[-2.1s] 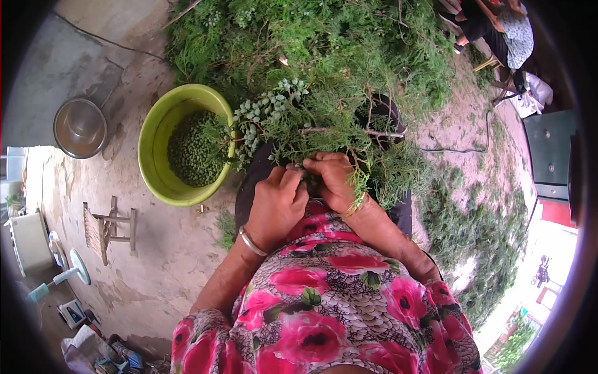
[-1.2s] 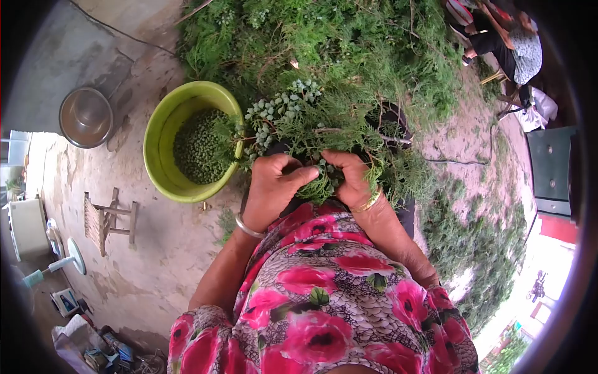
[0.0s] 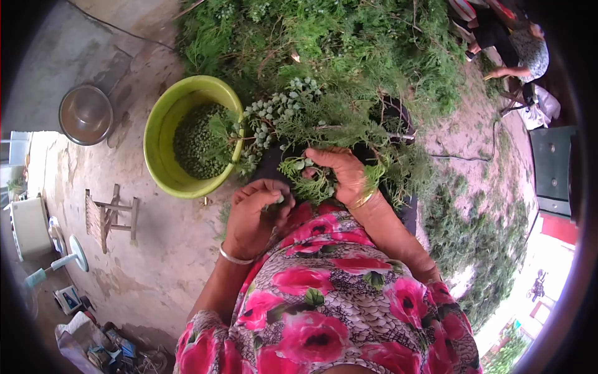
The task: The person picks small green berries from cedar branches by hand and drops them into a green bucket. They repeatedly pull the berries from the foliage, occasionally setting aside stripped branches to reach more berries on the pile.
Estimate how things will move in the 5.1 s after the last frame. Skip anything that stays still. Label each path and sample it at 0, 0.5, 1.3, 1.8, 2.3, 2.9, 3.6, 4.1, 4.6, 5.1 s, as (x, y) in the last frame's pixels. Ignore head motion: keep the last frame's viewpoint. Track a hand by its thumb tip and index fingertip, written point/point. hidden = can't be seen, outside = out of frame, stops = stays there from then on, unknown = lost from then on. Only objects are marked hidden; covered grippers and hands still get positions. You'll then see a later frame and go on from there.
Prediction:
handful of green berries: (274, 203) hidden hidden (281, 198) (191, 156) hidden hidden hidden hidden hidden
left hand: (278, 192)/(282, 197) (305, 173)/(300, 169) (292, 201)/(297, 190) (286, 189)/(291, 184) (175, 152)/(195, 139) (308, 176)/(309, 155) (315, 174)/(314, 149) (309, 167)/(321, 163) (315, 182)/(319, 185) (319, 191)/(328, 193)
right hand: (311, 151)/(304, 153) (306, 158)/(301, 162) (300, 165)/(300, 157) (308, 154)/(305, 157) (315, 146)/(303, 153) (326, 171)/(321, 151) (334, 139)/(320, 149) (319, 144)/(312, 150) (313, 152)/(307, 152) (314, 147)/(308, 154)

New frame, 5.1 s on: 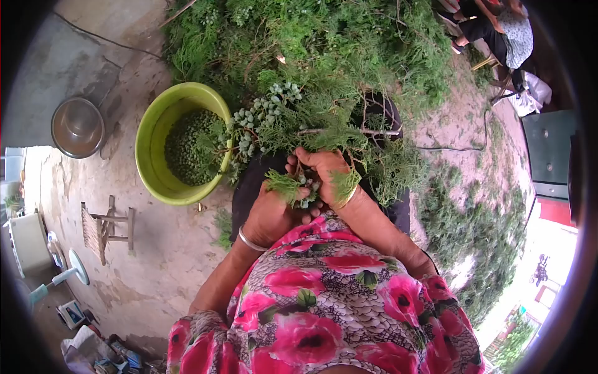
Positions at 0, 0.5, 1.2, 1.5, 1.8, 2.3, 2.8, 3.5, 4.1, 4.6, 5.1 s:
handful of green berries: (306, 196) (301, 208) (292, 226) (272, 195) (257, 166) (276, 177) (280, 181) (297, 187) (292, 188) (298, 197) (290, 194)
left hand: (306, 190)/(315, 192) (308, 207)/(309, 192) (293, 199)/(303, 213) (260, 179)/(287, 180) (237, 147)/(262, 145) (253, 158)/(279, 147) (256, 159)/(289, 149) (283, 166)/(304, 154) (283, 168)/(302, 163) (308, 177)/(316, 165) (282, 173)/(300, 175)
right hand: (298, 147)/(294, 154) (295, 158)/(299, 175) (309, 148)/(308, 151) (302, 167)/(302, 166) (332, 162)/(317, 176) (307, 167)/(303, 148) (315, 170)/(315, 154) (309, 163)/(308, 160) (337, 135)/(331, 136) (312, 157)/(308, 157) (344, 135)/(337, 118)

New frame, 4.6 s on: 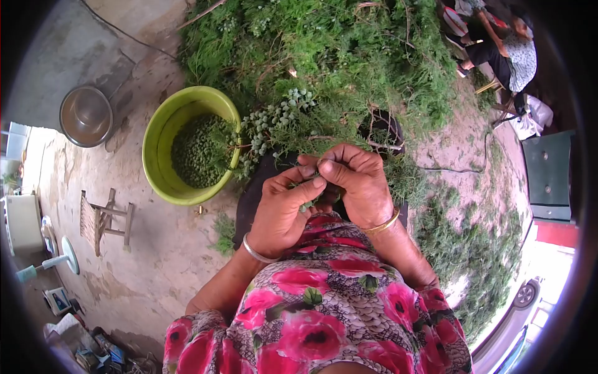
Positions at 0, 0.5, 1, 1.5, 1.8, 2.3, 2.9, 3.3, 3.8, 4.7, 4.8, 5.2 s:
cedar branch with berry clusters: (320, 137) (320, 137) (320, 137) (320, 137) (320, 137) (320, 137) (320, 137) (320, 137) (321, 138) (323, 123) (323, 119) (310, 120)
handful of green berries: (307, 199) (300, 197) (302, 195) (305, 194) (299, 196) (296, 191) (219, 165) hidden hidden hidden hidden hidden
left hand: (318, 182)/(325, 172) (294, 176)/(310, 180) (300, 174)/(307, 168) (304, 182)/(317, 178) (301, 180)/(312, 182) (299, 181)/(309, 173) (214, 152)/(223, 142) (191, 155)/(172, 143) (288, 181)/(284, 169) (315, 112)/(308, 118) (313, 113)/(308, 132) (331, 159)/(331, 144)
right hand: (323, 164)/(319, 163) (353, 146)/(347, 130) (294, 195)/(297, 184) (317, 168)/(312, 165) (335, 159)/(332, 153) (321, 175)/(321, 164) (347, 159)/(343, 157) (346, 200)/(344, 188) (322, 170)/(328, 166) (329, 143)/(323, 116) (326, 134)/(324, 111) (324, 108)/(331, 96)

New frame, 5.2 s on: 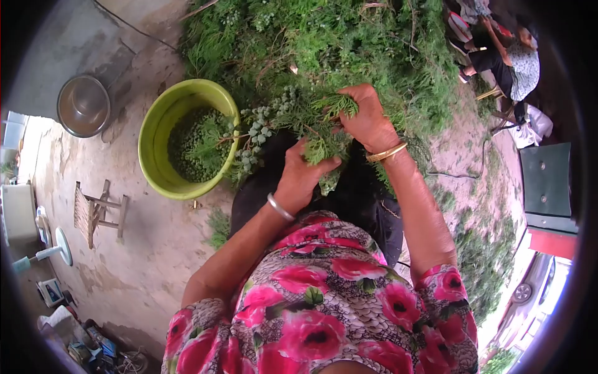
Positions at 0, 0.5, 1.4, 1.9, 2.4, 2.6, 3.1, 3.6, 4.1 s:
cedar branch with berry clusters: (313, 120) (314, 120) (307, 121) (311, 131) (310, 131) (310, 131) (310, 131) (308, 134) (309, 137)
left hand: (332, 160)/(333, 145) (317, 149)/(323, 145) (310, 142)/(308, 149) (286, 188)/(288, 196) (289, 215)/(289, 211) (230, 192)/(233, 182) (261, 161)/(249, 133) (280, 159)/(270, 139) (256, 149)/(254, 147)
right hand: (328, 108)/(335, 96) (324, 115)/(327, 104) (341, 111)/(347, 97) (331, 151)/(327, 133) (312, 208)/(308, 203) (318, 205)/(310, 198) (306, 153)/(312, 122) (315, 157)/(322, 127) (317, 154)/(320, 129)

